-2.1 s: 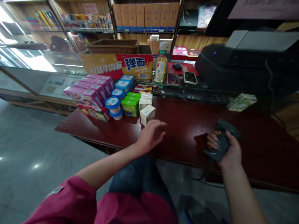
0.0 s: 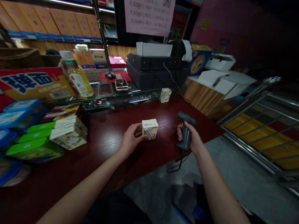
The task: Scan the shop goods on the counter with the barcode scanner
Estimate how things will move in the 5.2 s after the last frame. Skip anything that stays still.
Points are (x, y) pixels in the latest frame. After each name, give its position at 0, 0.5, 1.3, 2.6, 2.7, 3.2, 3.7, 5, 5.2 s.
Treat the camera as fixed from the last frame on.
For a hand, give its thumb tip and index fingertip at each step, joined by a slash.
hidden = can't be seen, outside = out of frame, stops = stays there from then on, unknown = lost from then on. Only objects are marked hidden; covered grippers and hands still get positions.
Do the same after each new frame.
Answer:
gray barcode scanner: (186, 129) (194, 127) (187, 131) (107, 158) (105, 160) (108, 156) (112, 153) (111, 158) (134, 145)
small white drink carton: (150, 129) (171, 101) (170, 98) stops
small white drink carton: (69, 137) (69, 137) (69, 137) (78, 154) (77, 154) (75, 155) (76, 157) (80, 144) (92, 148)
left hand: (147, 135)/(145, 126) (169, 104)/(165, 101) (149, 134)/(150, 129) (59, 156)/(65, 141) (57, 155)/(67, 140) (77, 163)/(63, 150) (70, 172)/(80, 146) (76, 144)/(79, 134) (94, 155)/(94, 142)
right hand: (184, 122)/(180, 127) (194, 120)/(191, 124) (185, 123)/(183, 127) (101, 151)/(101, 161) (101, 154)/(100, 165) (103, 149)/(104, 158) (107, 147)/(106, 154) (103, 153)/(103, 160) (129, 138)/(128, 144)

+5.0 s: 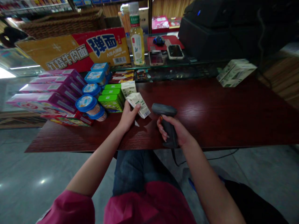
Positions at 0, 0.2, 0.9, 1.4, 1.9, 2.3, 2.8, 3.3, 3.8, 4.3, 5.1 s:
gray barcode scanner: (167, 123) (189, 118) (273, 117) (275, 119) (275, 117) (278, 117) (274, 117) (237, 109) (163, 103) (165, 102) (179, 96)
small white drink carton: (139, 105) (148, 111) (227, 100) (231, 96) (241, 90) (245, 84) (244, 78) stops
small white drink carton: (129, 88) (129, 88) (129, 88) (129, 88) (129, 88) (129, 88) (129, 88) (129, 88) (131, 92) (139, 100) (153, 92)
left hand: (139, 104)/(136, 97) (149, 117)/(147, 107) (223, 107)/(222, 96) (220, 99)/(222, 93) (243, 100)/(238, 86) (240, 89)/(233, 83) (237, 87)/(225, 86) (184, 107)/(186, 106) (127, 102)/(124, 86) (136, 106)/(140, 101) (155, 100)/(148, 90)
right hand: (162, 116)/(159, 123) (187, 110)/(181, 116) (279, 107)/(266, 113) (282, 108)/(269, 113) (281, 108)/(267, 112) (286, 108)/(270, 112) (281, 108)/(267, 112) (242, 99)/(240, 103) (160, 91)/(159, 99) (161, 93)/(160, 99) (175, 86)/(173, 93)

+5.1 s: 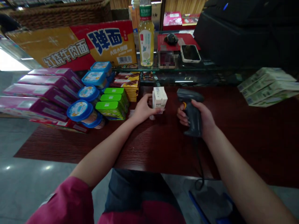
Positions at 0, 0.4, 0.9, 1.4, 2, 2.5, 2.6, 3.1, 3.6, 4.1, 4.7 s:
gray barcode scanner: (192, 111) (179, 121) (184, 120) outside outside outside outside outside (184, 128) (172, 128) (180, 131)
small white drink carton: (159, 100) (151, 97) (151, 97) (184, 118) (274, 111) (275, 100) (278, 99) (282, 100) stops
small green box: (111, 110) (111, 110) (111, 110) (111, 110) (111, 110) (111, 110) (111, 110) (111, 110) (113, 108) (133, 120) (141, 102)
left hand: (160, 110)/(154, 97) (156, 97)/(147, 98) (156, 100)/(150, 95) (183, 125)/(183, 109) (274, 118)/(251, 109) (266, 111)/(243, 107) (265, 111)/(243, 107) (230, 151)/(222, 144) (115, 124)/(108, 106) (124, 130)/(127, 119) (133, 94)/(142, 98)
right hand: (188, 98)/(184, 106) (170, 113)/(168, 121) (178, 110)/(173, 119) outside/(280, 137) outside outside outside outside (183, 114)/(178, 123) (171, 117)/(167, 125) (179, 122)/(173, 131)

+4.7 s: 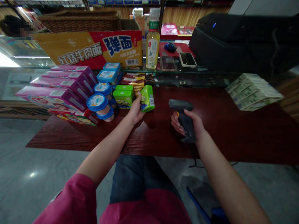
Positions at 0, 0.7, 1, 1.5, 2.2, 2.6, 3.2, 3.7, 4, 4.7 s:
gray barcode scanner: (185, 118) (184, 118) (196, 116) (268, 118) (265, 117) (257, 121) (178, 115) (176, 121) (173, 122) (173, 122)
small green box: (147, 99) (151, 101) (158, 107) (209, 97) (228, 82) stops
small green box: (123, 98) (123, 98) (123, 98) (123, 98) (123, 98) (123, 98) (124, 97) (136, 107) (138, 105) (140, 108)
left hand: (142, 91)/(149, 94) (145, 91)/(151, 95) (161, 107)/(154, 98) (211, 99)/(205, 94) (226, 86)/(220, 83) (204, 99)/(204, 94) (131, 107)/(130, 92) (139, 112)/(136, 103) (141, 111)/(134, 103) (142, 112)/(135, 105)
right hand: (184, 111)/(178, 119) (183, 111)/(177, 119) (196, 107)/(189, 115) (269, 116)/(259, 118) (267, 111)/(258, 115) (256, 114)/(249, 117) (178, 108)/(175, 113) (173, 113)/(170, 120) (168, 116)/(166, 123) (168, 115)/(166, 122)

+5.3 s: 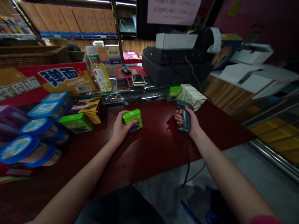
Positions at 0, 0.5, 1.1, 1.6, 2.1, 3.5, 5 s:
gray barcode scanner: (185, 115) (186, 112) (191, 111) (189, 116) (140, 134) (129, 136) (195, 116)
small green box: (133, 119) (169, 98) (176, 94) stops
small green box: (77, 123) (77, 123) (77, 123) (77, 123) (75, 121) (96, 132) (179, 99)
left hand: (135, 121)/(129, 113) (170, 103)/(166, 99) (176, 98)/(165, 97) (152, 134)/(153, 126) (85, 134)/(75, 117) (96, 137)/(89, 129) (175, 107)/(171, 104)
right hand: (183, 106)/(179, 112) (193, 101)/(177, 107) (199, 100)/(183, 106) (197, 106)/(182, 115) (143, 119)/(135, 131) (129, 122)/(125, 139) (204, 106)/(193, 116)

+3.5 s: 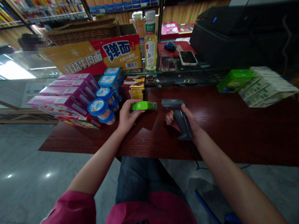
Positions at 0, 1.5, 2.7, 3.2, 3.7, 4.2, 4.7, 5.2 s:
gray barcode scanner: (179, 117) (276, 112) (249, 116) (171, 112) (172, 114) (175, 114) (178, 114) (170, 118)
small green box: (144, 106) (241, 87) (244, 86) stops
flat yellow and brown snack packet: hidden hidden (133, 82) (133, 82) (133, 82) (135, 82) (142, 91) (151, 96)
left hand: (145, 110)/(140, 102) (231, 97)/(225, 93) (175, 112)/(178, 105) (132, 103)/(126, 89) (125, 117)/(126, 104) (134, 99)/(133, 82) (134, 97)/(134, 92) (148, 106)/(147, 97)
right hand: (182, 103)/(173, 118) outside/(270, 111) (266, 104)/(243, 112) (176, 99)/(167, 111) (177, 101)/(166, 114) (180, 100)/(170, 111) (185, 99)/(173, 113) (171, 105)/(164, 120)

